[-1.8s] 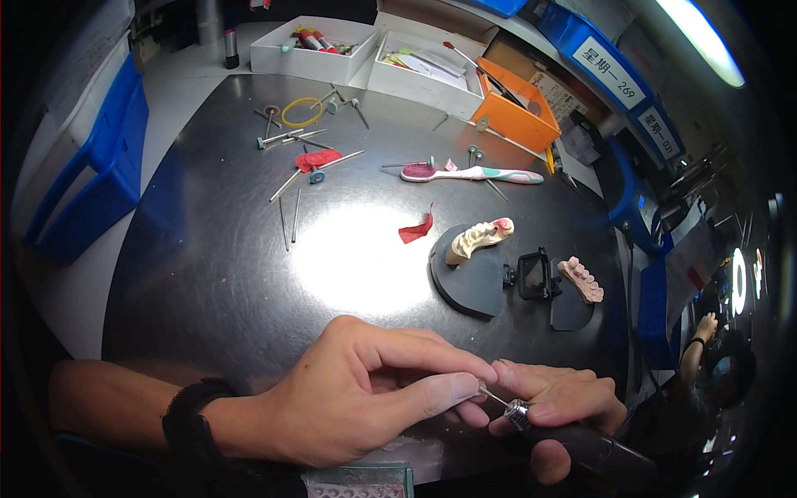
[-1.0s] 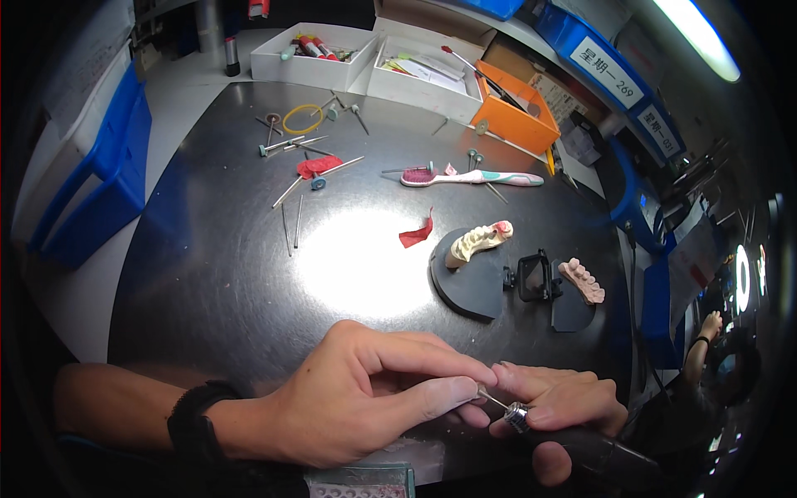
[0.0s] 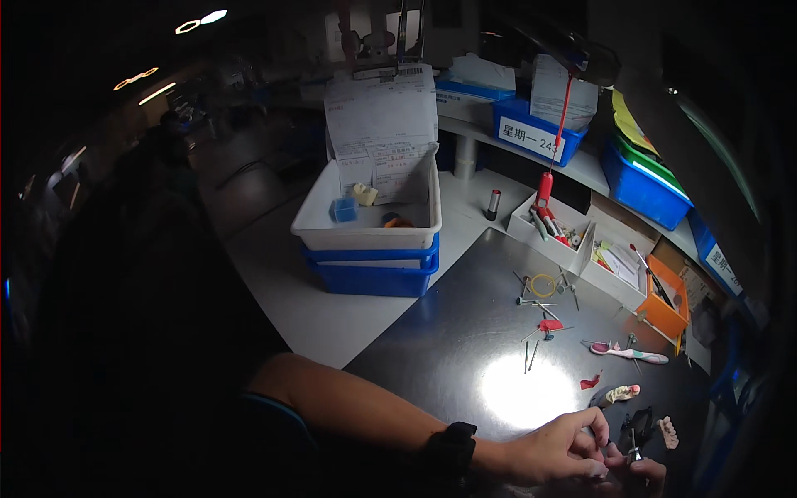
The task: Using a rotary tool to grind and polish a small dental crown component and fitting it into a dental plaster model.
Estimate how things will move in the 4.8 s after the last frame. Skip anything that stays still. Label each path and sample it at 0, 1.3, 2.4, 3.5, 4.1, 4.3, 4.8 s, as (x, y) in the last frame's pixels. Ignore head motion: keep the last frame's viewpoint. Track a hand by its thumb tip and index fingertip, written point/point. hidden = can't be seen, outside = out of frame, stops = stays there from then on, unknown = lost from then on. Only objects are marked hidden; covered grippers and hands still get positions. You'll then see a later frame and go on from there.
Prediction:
black rotary handpiece: (639, 478) (649, 471) (638, 471) hidden (647, 465) (647, 492) (643, 494)
printed paper form: (381, 115) (379, 111) (382, 105) (342, 81) (339, 81) (352, 72) (395, 130)
left hand: (597, 468)/(598, 445) (330, 143)/(322, 119) (315, 118)/(328, 112) (277, 103)/(281, 105) (266, 106)/(272, 106) (221, 88)/(238, 77) (596, 477)/(602, 461)

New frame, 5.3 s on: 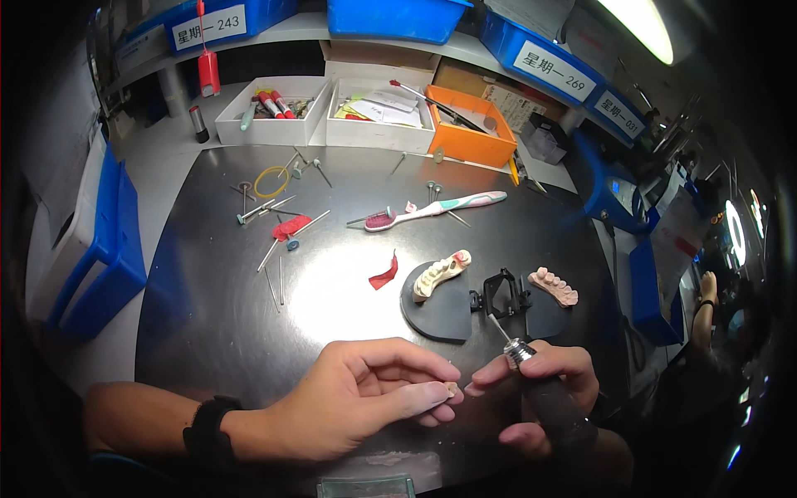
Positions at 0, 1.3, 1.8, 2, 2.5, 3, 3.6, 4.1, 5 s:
black rotary handpiece: (553, 405) (551, 451) (540, 456) (542, 455) (552, 450) (540, 458) (555, 445) (558, 437) (562, 436)
right hand: (482, 434)/(518, 365) (498, 463)/(515, 415) (480, 464)/(503, 420) (478, 462)/(503, 419) (503, 462)/(513, 415) (498, 461)/(508, 425) (509, 461)/(513, 412) (521, 449)/(516, 405) (519, 446)/(514, 409)

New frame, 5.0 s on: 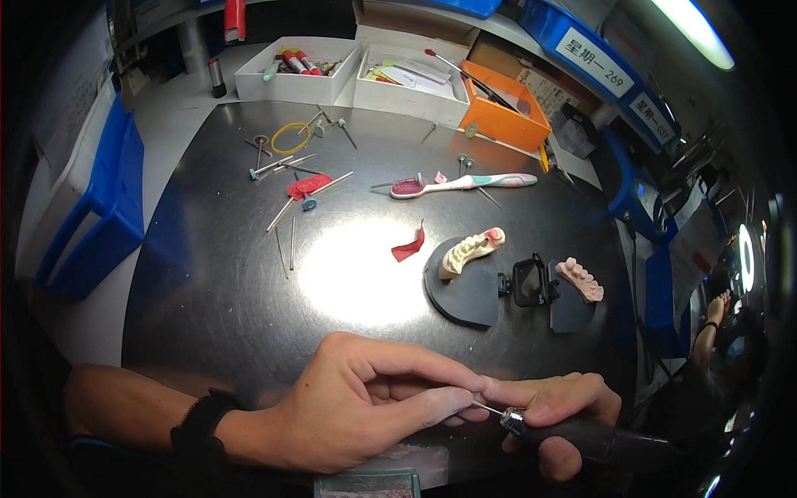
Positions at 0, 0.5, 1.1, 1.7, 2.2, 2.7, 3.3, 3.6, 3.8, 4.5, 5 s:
black rotary handpiece: (590, 439) (597, 430) (589, 428) (590, 427) (589, 430) (598, 433) (602, 424) (591, 431) (589, 437) (588, 441) (592, 443)
right hand: (546, 449)/(542, 407) (572, 439)/(547, 402) (553, 439)/(536, 408) (554, 434)/(538, 406) (549, 437)/(535, 412) (568, 437)/(547, 408) (574, 433)/(548, 402) (550, 443)/(540, 409) (538, 450)/(535, 413) (540, 456)/(538, 416) (552, 456)/(546, 416)

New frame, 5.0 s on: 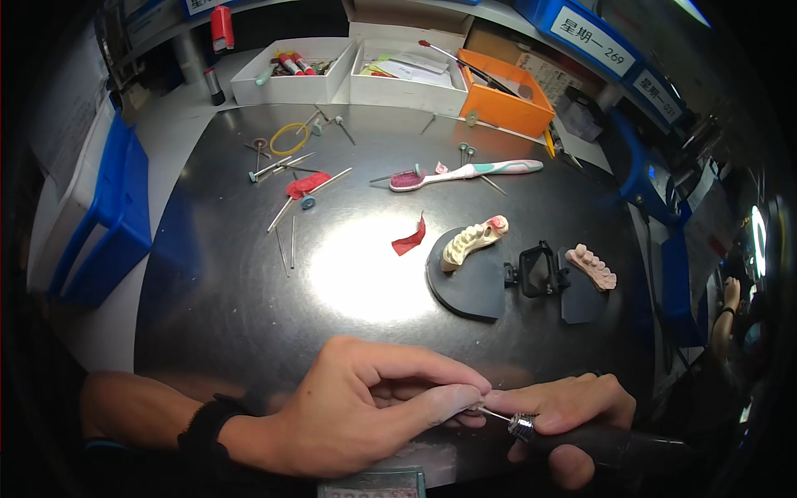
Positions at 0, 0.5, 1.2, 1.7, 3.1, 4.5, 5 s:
right hand: (556, 458)/(552, 415) (558, 462)/(556, 408) (561, 446)/(557, 407) (544, 447)/(546, 407) (545, 455)/(542, 421) (551, 451)/(554, 416) (571, 460)/(568, 406)

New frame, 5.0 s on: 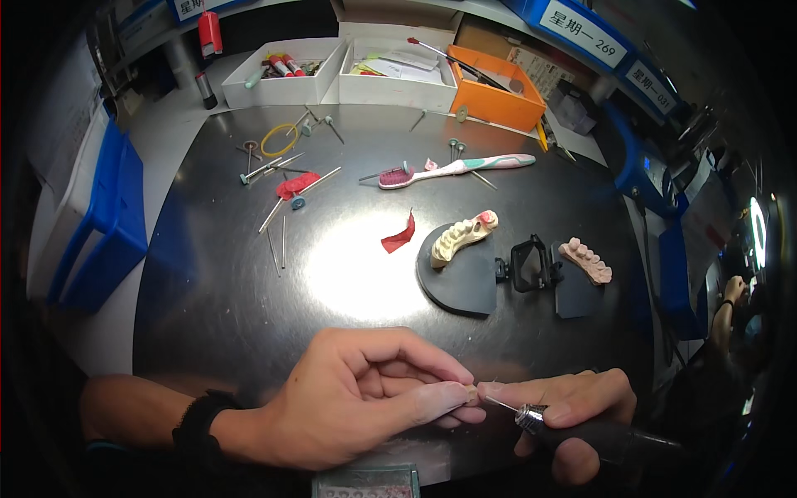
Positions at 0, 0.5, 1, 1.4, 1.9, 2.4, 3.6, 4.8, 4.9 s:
black rotary handpiece: (603, 438) (592, 445) (588, 447) (592, 446) (592, 442) (595, 440) (607, 438) (600, 444) (597, 445)
right hand: (565, 458)/(561, 403) (543, 462)/(553, 408) (537, 452)/(543, 413) (545, 458)/(554, 414) (555, 456)/(560, 407) (553, 455)/(550, 408) (574, 448)/(564, 396) (559, 458)/(559, 406) (542, 466)/(544, 412)

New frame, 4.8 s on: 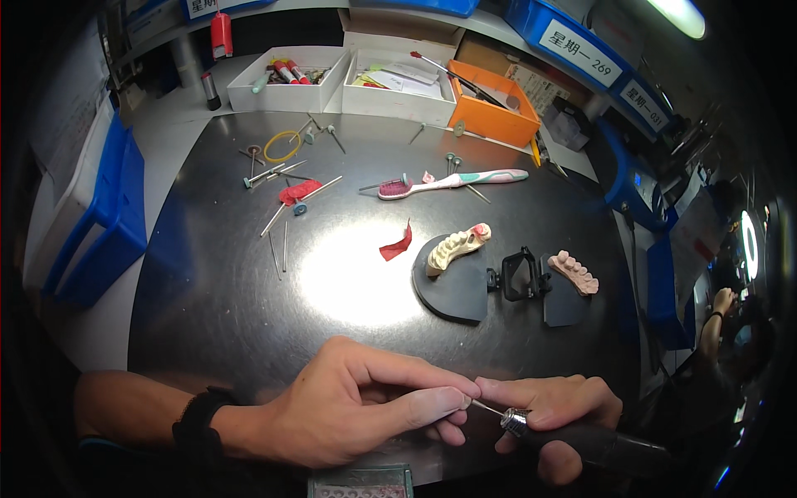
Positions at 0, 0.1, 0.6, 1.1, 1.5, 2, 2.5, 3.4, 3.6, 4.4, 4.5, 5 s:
black rotary handpiece: (588, 441) (585, 442) (582, 443) (583, 444) (575, 451) (557, 467) (566, 461) (570, 455) (570, 457) (547, 471) (548, 467) (539, 470)
right hand: (549, 454)/(547, 406) (533, 462)/(533, 412) (531, 465)/(534, 412) (529, 454)/(534, 403) (523, 472)/(520, 428) (517, 474)/(526, 437) (528, 470)/(532, 421) (519, 473)/(524, 425) (512, 474)/(527, 410) (494, 483)/(505, 445) (506, 474)/(517, 433) (495, 479)/(508, 443)

